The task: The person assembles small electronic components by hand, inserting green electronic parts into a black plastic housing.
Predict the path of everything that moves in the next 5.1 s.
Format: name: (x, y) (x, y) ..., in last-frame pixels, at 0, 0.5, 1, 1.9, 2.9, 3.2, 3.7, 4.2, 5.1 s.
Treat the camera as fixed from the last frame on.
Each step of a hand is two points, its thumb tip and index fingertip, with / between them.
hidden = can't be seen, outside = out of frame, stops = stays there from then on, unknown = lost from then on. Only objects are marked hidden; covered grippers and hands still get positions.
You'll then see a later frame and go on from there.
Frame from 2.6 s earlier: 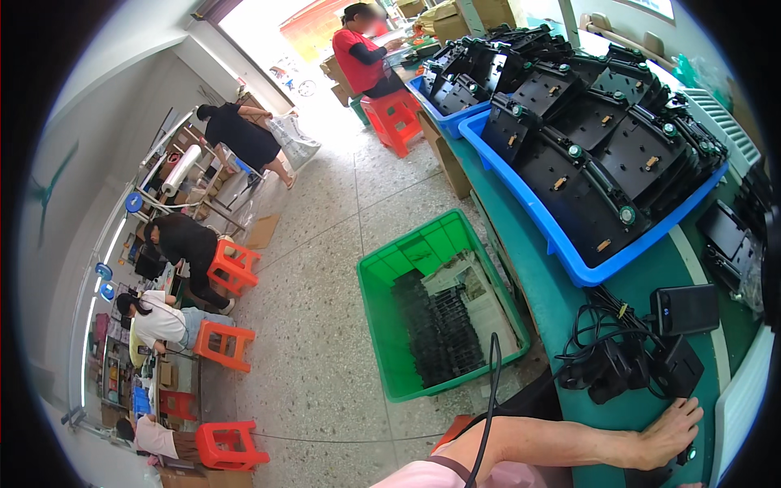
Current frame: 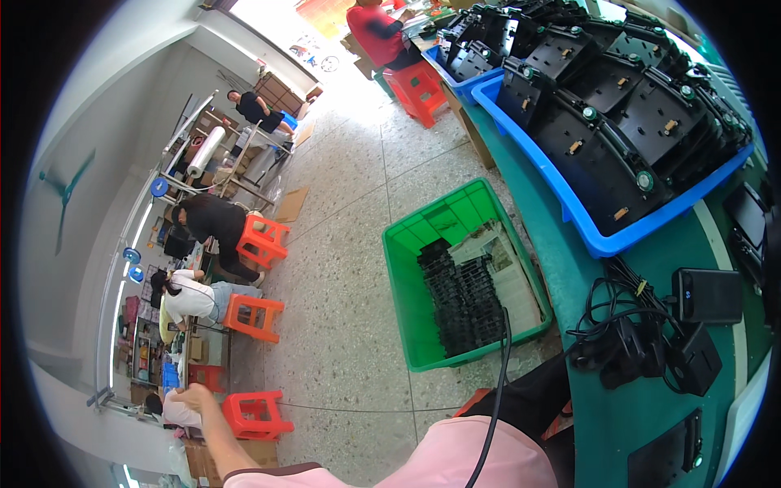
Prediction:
small copper metal clip: hidden hidden hidden (683, 476) (662, 467) stops
left hand: (187, 388)/(172, 397) (454, 344)/(455, 319) (445, 357)/(447, 341) (671, 442)/(704, 431) (659, 448)/(697, 428) (659, 446)/(698, 427) (659, 445)/(697, 428) (660, 445)/(698, 428) (664, 445)/(701, 434)

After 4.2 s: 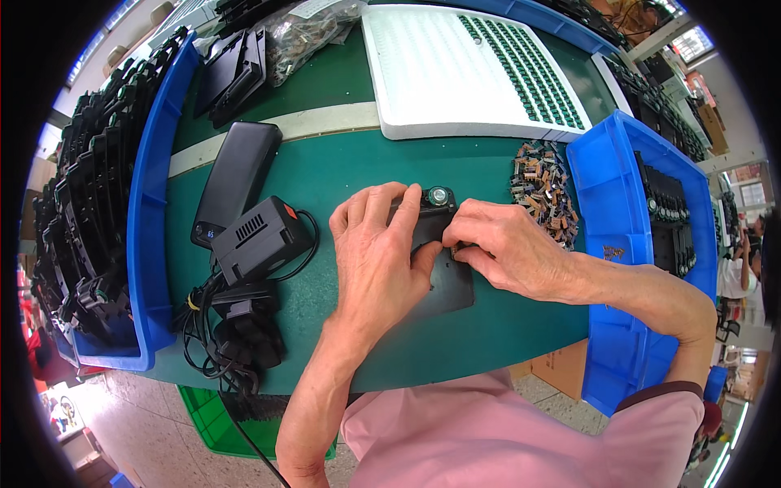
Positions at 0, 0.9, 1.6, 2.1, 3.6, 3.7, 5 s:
black plastic housing: (433, 254) (435, 255) (432, 256) (430, 255) (452, 268) (453, 269) (677, 279)
small copper metal clip: (454, 250) (456, 247) (457, 242) (457, 243) (463, 256) (462, 256) (671, 301)
left hand: (422, 250)/(416, 193) (423, 245)/(425, 190) (424, 242)/(430, 183) (422, 241)/(428, 179) (431, 251)/(436, 174) (431, 252)/(434, 176) (433, 252)/(381, 160)
right hand: (462, 258)/(457, 247) (469, 254)/(466, 245) (467, 247)/(462, 238) (468, 250)/(461, 233) (464, 236)/(451, 206) (463, 236)/(450, 207) (689, 296)/(697, 291)

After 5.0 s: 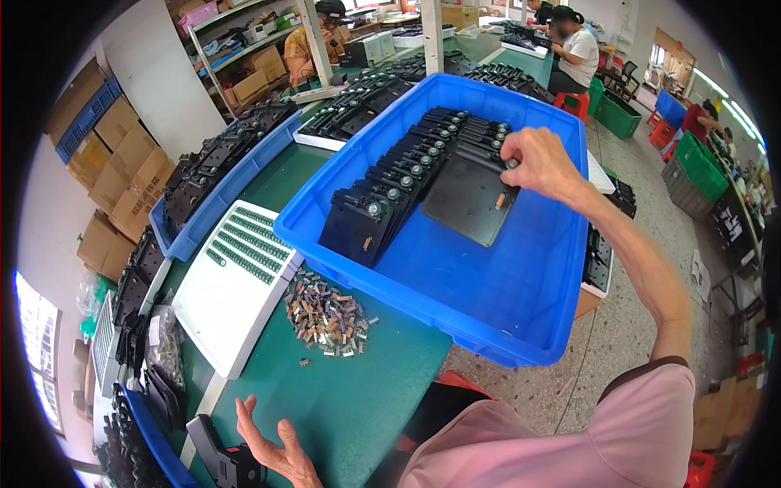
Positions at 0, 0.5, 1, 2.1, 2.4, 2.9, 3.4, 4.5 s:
black plastic housing: (472, 193) (457, 200) (457, 197) hidden hidden hidden (439, 190) (439, 190)
black plastic housing: (167, 398) (167, 398) (167, 398) (177, 389) (178, 381) (254, 364) (249, 401) (324, 409)
small copper metal clip: (500, 201) (477, 212) (475, 204) hidden hidden hidden hidden hidden
left hand: (283, 421)/(232, 402) (287, 420)/(239, 403) (297, 421)/(246, 401) (347, 387)/(305, 368) (344, 387)/(306, 370) (263, 420)/(243, 418) (244, 426)/(225, 410) (301, 418)/(281, 401)
right hand: (506, 175)/(507, 159) (494, 187)/(495, 181) (483, 186)/(484, 170) (171, 388)/(166, 367) (175, 366)/(168, 353) (220, 325)/(219, 337) (297, 418)/(279, 410) (237, 249)/(232, 250)

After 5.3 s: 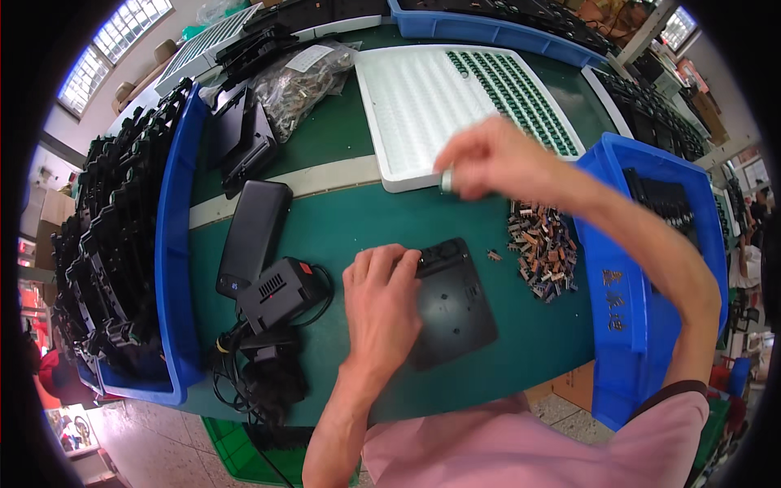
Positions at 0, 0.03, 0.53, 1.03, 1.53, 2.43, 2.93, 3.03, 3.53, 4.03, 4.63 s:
round green electronic part: (448, 181) (454, 206) (459, 248) (464, 246) (465, 246) (461, 247) stops
small copper metal clip: (494, 255) (494, 255) hidden hidden hidden (506, 259) (490, 281) (490, 283) (485, 293) (482, 293) (477, 285)
right hand: (456, 186)/(441, 174) (459, 203)/(446, 191) (467, 253)/(470, 245) (470, 254)/(472, 240) (477, 251)/(466, 233) (515, 260)/(504, 244) (501, 287)/(492, 275) (498, 292)/(488, 277) (492, 295)/(495, 282) (495, 293)/(490, 289) (482, 295)/(492, 293)

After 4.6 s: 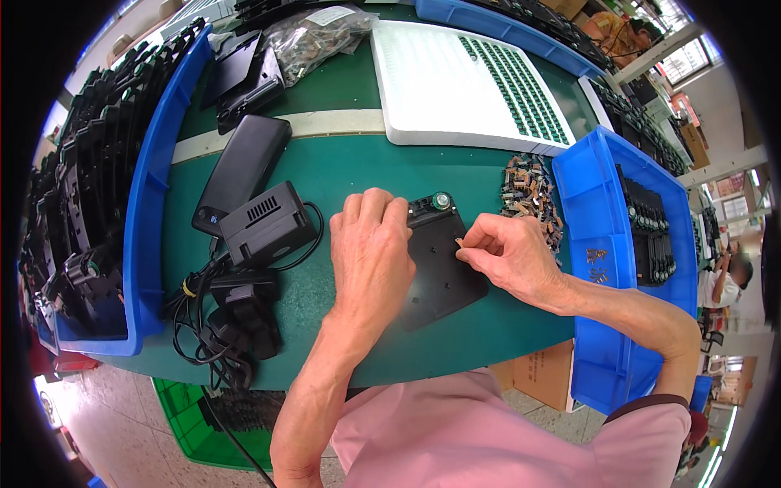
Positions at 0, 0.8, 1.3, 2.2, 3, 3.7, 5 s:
black plastic housing: (437, 262) (439, 262) (438, 262) (455, 269) (644, 275) (631, 260) hidden
small copper metal clip: (460, 243) (463, 239) (461, 244) (487, 259) (633, 293) (619, 274) hidden
left hand: (396, 235)/(402, 213) (395, 236)/(402, 209) (396, 232)/(401, 206) (415, 231)/(430, 192) (399, 229)/(397, 181) (407, 236)/(404, 187) (449, 266)/(457, 227)
right hand: (463, 255)/(473, 254) (467, 252)/(470, 251) (469, 255)/(479, 251) (479, 226)/(465, 196) (649, 291)/(659, 283) (638, 277)/(646, 271) (254, 75)/(268, 56)

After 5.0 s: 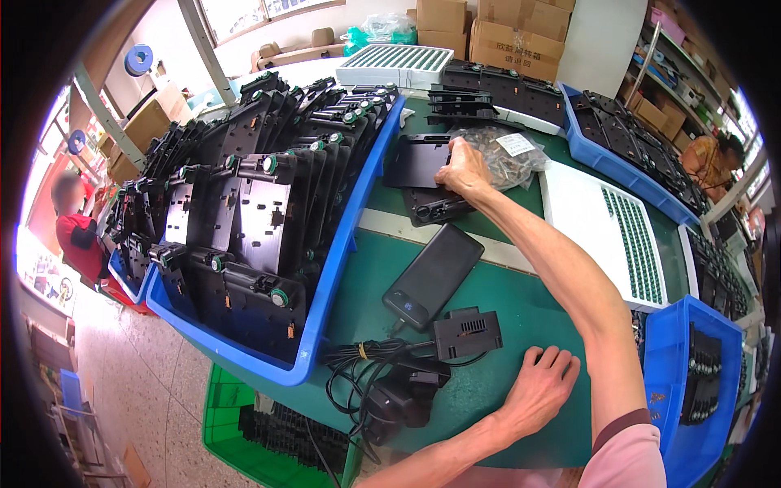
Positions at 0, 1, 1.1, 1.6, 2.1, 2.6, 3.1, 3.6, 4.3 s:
black plastic housing: (420, 161) (550, 211) (593, 285) (559, 372) (547, 378) stops
round green electronic part: hidden hidden hidden hidden hidden (602, 208) (568, 325) (559, 331) (556, 333)
left hand: (553, 388)/(569, 360) (547, 355)/(554, 336) (539, 339)/(546, 324) (548, 351)/(554, 324) (525, 355)/(547, 336) (524, 355)/(545, 337) (525, 350)/(546, 332) stops
right hand: (437, 170)/(450, 156) (578, 216)/(573, 187) (610, 318)/(610, 288) (516, 430)/(524, 425) (616, 216)/(612, 211) (607, 207)/(606, 203) (573, 326)/(568, 317) (560, 337)/(563, 331) (561, 336)/(564, 329)

